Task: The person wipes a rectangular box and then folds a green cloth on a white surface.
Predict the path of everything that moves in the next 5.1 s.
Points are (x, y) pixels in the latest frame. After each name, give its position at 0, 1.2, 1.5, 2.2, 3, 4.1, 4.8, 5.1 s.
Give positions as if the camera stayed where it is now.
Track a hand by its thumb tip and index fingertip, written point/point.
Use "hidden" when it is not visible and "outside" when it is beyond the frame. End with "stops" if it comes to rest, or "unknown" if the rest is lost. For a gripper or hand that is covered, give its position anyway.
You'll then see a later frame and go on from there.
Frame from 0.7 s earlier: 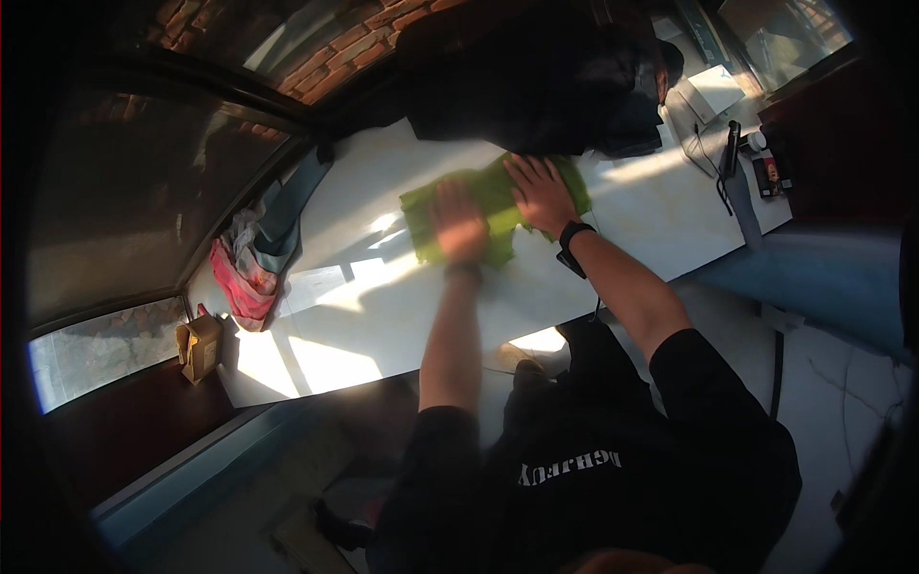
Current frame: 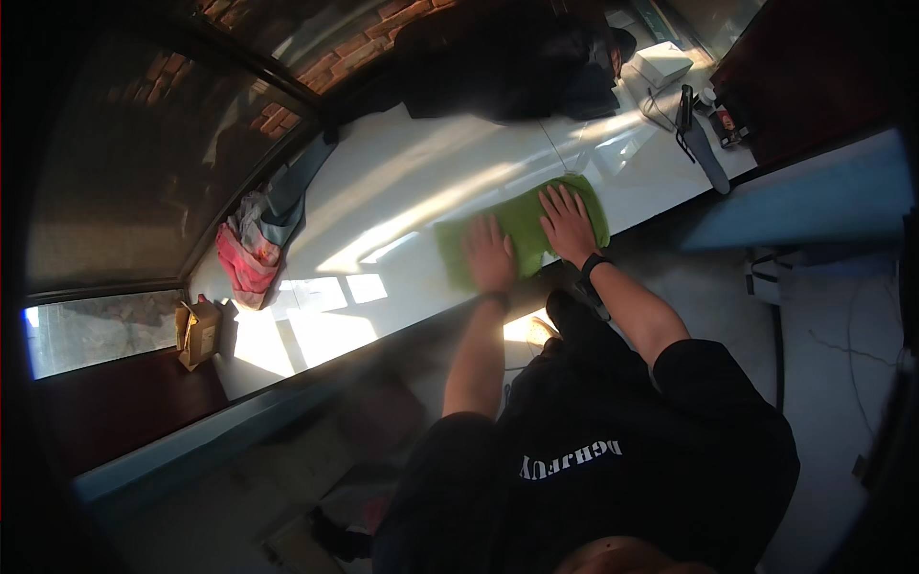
green cloth: (523, 231) (511, 186) (502, 177) (558, 213) (574, 195) (561, 165) (573, 220) (558, 233)
left hand: (505, 238)/(491, 216) (493, 187)/(479, 165) (481, 175)/(466, 154) (543, 215)/(523, 194) (562, 197)/(546, 171) (542, 165)/(528, 147) (570, 234)/(554, 212) (547, 256)/(538, 229)
right hand: (543, 219)/(543, 194) (527, 168)/(521, 142) (516, 162)/(515, 147) (578, 203)/(577, 176) (595, 184)/(589, 157) (578, 146)/(576, 131) (598, 216)/(590, 189) (588, 240)/(577, 204)

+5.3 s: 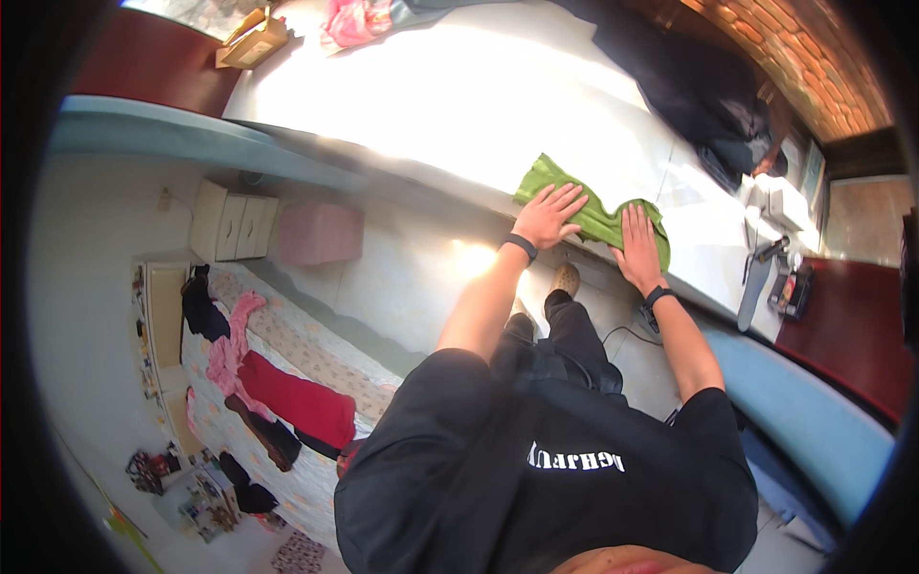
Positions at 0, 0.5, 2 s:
green cloth: (593, 214) (556, 197) (468, 160)
left hand: (577, 226)/(582, 193) (548, 173)/(533, 146) (447, 145)/(442, 119)
right hand: (611, 248)/(624, 210) (568, 237)/(576, 191) (472, 192)/(487, 152)

